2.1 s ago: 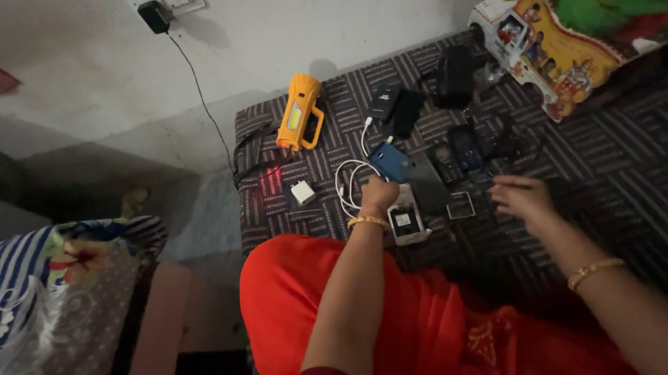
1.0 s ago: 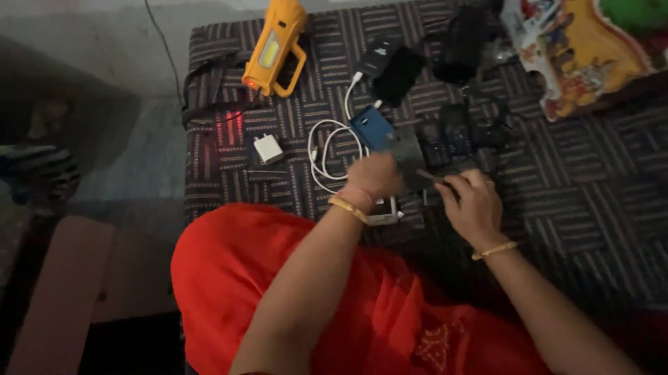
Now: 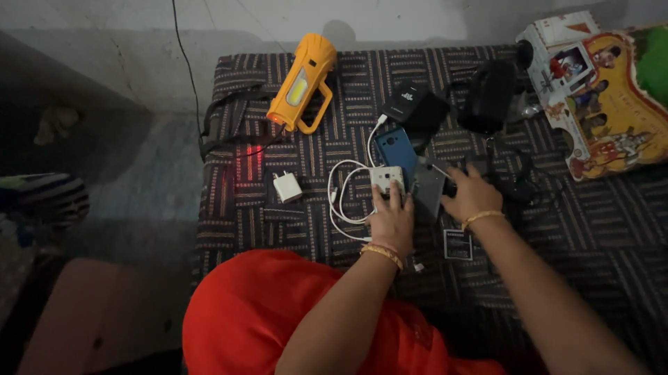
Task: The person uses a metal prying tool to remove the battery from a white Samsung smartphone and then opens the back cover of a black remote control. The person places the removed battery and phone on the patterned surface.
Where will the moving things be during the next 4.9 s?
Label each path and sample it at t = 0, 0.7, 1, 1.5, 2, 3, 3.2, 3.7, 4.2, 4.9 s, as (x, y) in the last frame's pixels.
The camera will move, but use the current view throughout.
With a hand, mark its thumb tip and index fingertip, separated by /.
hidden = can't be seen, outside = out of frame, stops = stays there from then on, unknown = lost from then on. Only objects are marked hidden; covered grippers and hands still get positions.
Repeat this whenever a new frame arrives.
white Samsung smartphone: (388, 187) (382, 197) (393, 192) (395, 201) (394, 194) stops
long metal tweezers: (446, 174) (467, 211) (476, 228) (493, 257) (527, 254) hidden hidden (542, 215) (580, 227) (628, 231)
black keypad phone: (449, 181) (490, 193) (500, 194) (500, 194) (500, 194) (484, 201) (475, 208) (512, 214) (539, 213) (516, 184)
dark blue keypad phone: (479, 172) (513, 187) (525, 189) stops
left hand: (409, 240)/(408, 192) (424, 238)/(415, 208) (433, 244)/(419, 218) (439, 258)/(422, 223) (464, 278)/(443, 230) (450, 274)/(436, 241) (446, 276)/(434, 241) (440, 275)/(425, 253) (446, 286)/(444, 245) (473, 196)/(471, 189)
right hand: (445, 197)/(452, 169) (493, 215)/(500, 206) (504, 250)/(505, 234) (499, 265)/(498, 251) (520, 244)/(523, 232) (476, 215)/(498, 209) (469, 223)/(490, 216) (512, 222)/(510, 222) (560, 211)/(551, 217) (529, 198)/(524, 203)

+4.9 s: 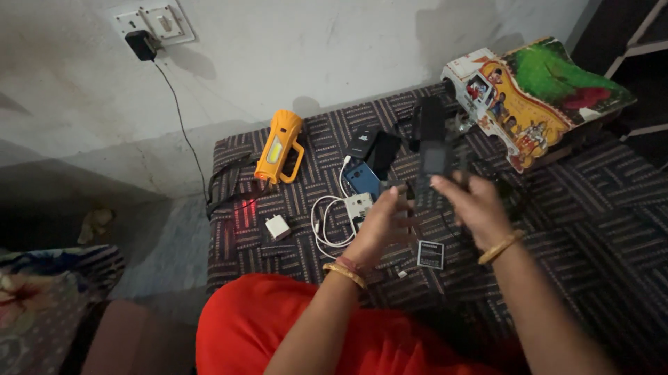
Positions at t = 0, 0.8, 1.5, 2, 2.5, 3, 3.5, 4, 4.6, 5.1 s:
long metal tweezers: (529, 193) (549, 168) (474, 202) (495, 203) (496, 201) (488, 205) (499, 207) (493, 205) (494, 207) (483, 224)
black keypad phone: (432, 177) (388, 197) (423, 203) (444, 205) (428, 198) (423, 197) (427, 201) (426, 206) stops
left hand: (394, 188)/(405, 189) (379, 192)/(390, 192) (420, 191)/(432, 191) (436, 192)/(450, 195) (416, 183)/(433, 177) (411, 181)/(430, 173) (419, 187)/(432, 182) (423, 187)/(437, 190) (433, 199)/(432, 195) (433, 200)/(431, 197)
right hand: (438, 182)/(440, 188) (570, 138)/(524, 152) (469, 197)/(456, 195) (486, 198)/(475, 189) (476, 194)/(470, 190) (465, 198)/(462, 195) (459, 199)/(463, 192) (453, 202)/(455, 195) (451, 203)/(456, 196) (446, 209)/(451, 205)

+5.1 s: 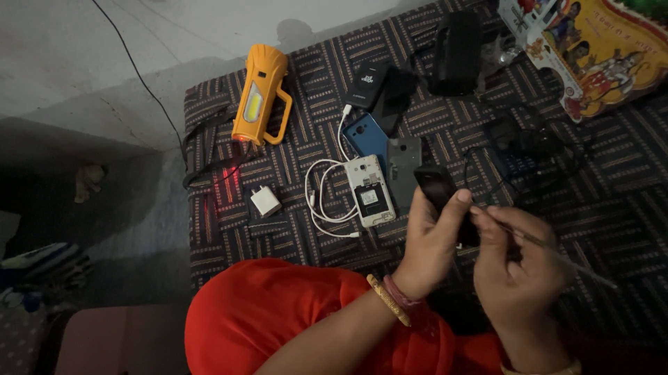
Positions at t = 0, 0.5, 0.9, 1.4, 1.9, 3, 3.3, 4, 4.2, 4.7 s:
long metal tweezers: (543, 246) (564, 218) (543, 239) (525, 253) (524, 251) (546, 261) (547, 263) (537, 286) (545, 274) (523, 272)
black keypad phone: (446, 203) (447, 203) (437, 200) (430, 205) (433, 207) (433, 200) (433, 201) (433, 205) (432, 201) (436, 200)
left hand: (462, 194)/(459, 186) (455, 187)/(462, 179) (401, 169)/(442, 189) (394, 170)/(430, 195) (393, 172)/(430, 197) (378, 168)/(434, 187) (376, 169)/(432, 190) (391, 178)/(433, 201) (389, 176)/(430, 200) (424, 171)/(462, 187)
right hand: (484, 216)/(492, 209) (491, 207)/(499, 196) (475, 216)/(484, 205) (465, 221)/(474, 213) (466, 221)/(474, 214) (484, 229)/(488, 220) (480, 231)/(487, 225) (475, 230)/(487, 223) (478, 226)/(489, 219) (460, 233)/(471, 223)

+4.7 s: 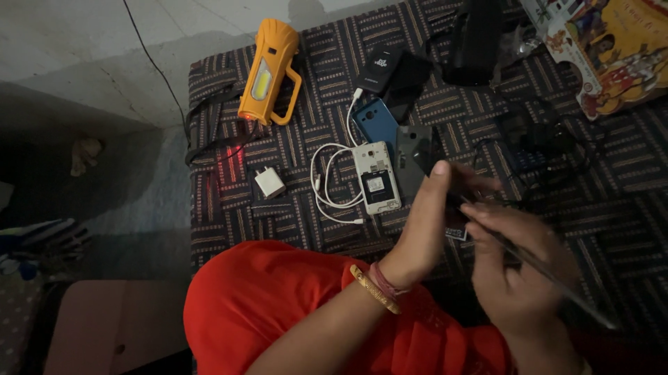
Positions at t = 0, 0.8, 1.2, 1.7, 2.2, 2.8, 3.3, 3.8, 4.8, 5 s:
long metal tweezers: (538, 266) (579, 248) (583, 258) (590, 220) (588, 232) (586, 262) (591, 256) (591, 218) (591, 235) (595, 208)
black keypad phone: (449, 187) (468, 174) (469, 177) (464, 172) (464, 174) (463, 173) (463, 175) (460, 174) (453, 171) (453, 173)
left hand: (440, 157)/(476, 175) (475, 189)/(469, 158) (480, 190)/(468, 170) (462, 177)/(454, 167) (467, 178)/(456, 167) (476, 191)/(457, 161) (481, 190)/(462, 168) (464, 174)/(467, 175) (465, 177)/(450, 158) (476, 178)/(469, 164)
right hand: (474, 223)/(486, 213) (511, 207)/(525, 200) (513, 210)/(526, 204) (545, 202)/(557, 193) (534, 204)/(537, 199) (521, 210)/(537, 205) (529, 208)/(540, 201) (557, 205)/(553, 195) (531, 202)/(543, 196) (550, 197)/(549, 188)

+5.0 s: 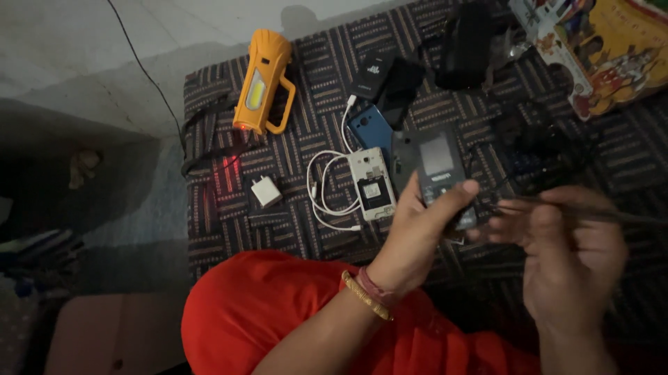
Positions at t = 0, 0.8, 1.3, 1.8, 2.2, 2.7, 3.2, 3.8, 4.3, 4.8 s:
long metal tweezers: (584, 213) (625, 237) (630, 227) (630, 216) (625, 217) (590, 211) (603, 207) (641, 221) (619, 219) (619, 208)
black keypad phone: (446, 179) (478, 226) (480, 227) (484, 229) (476, 228) (474, 232) (487, 239) (488, 231) (480, 225) (481, 226)
left hand: (467, 184)/(461, 171) (467, 199)/(494, 219) (471, 201)/(494, 217) (470, 204)/(495, 219) (486, 224)/(484, 206) (480, 238)/(489, 216) (491, 247)/(503, 216) (487, 245)/(506, 209) (488, 242)/(497, 210) (495, 243)/(498, 213)
right hand: (541, 202)/(539, 193) (578, 223)/(579, 209) (563, 218)/(548, 214) (564, 210)/(547, 212) (530, 219)/(520, 214) (518, 223)/(508, 223) (534, 229)/(522, 241) (576, 217)/(553, 208) (546, 216)/(531, 208) (552, 210)/(531, 207)

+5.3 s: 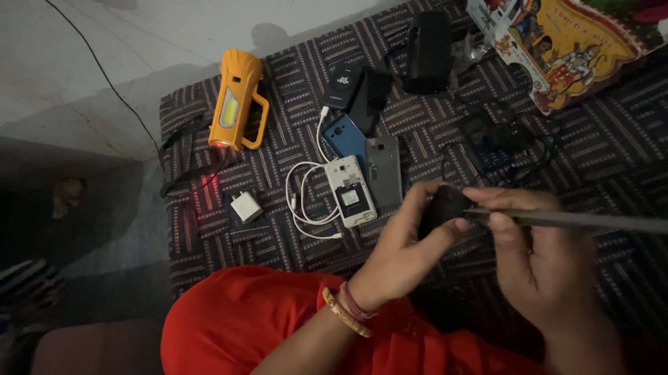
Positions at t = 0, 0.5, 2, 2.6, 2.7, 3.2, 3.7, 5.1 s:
long metal tweezers: (569, 219) (589, 195) (577, 216) (569, 212) (562, 214) (579, 215) (565, 222) (556, 198)
black keypad phone: (443, 216) (462, 221) (440, 214) (438, 216) (440, 216) (443, 213) (442, 222) (436, 204)
left hand: (460, 226)/(457, 197) (483, 240)/(474, 209) (463, 230)/(443, 192) (454, 234)/(432, 196) (457, 234)/(433, 194) (463, 225)/(449, 204) (439, 201)/(452, 202) (423, 179)/(427, 172)
right hand: (496, 212)/(493, 198) (552, 189)/(537, 186) (505, 207)/(499, 197) (496, 209)/(486, 206) (495, 210)/(484, 205) (499, 200)/(493, 200) (490, 200)/(487, 197) (488, 197)/(488, 185)

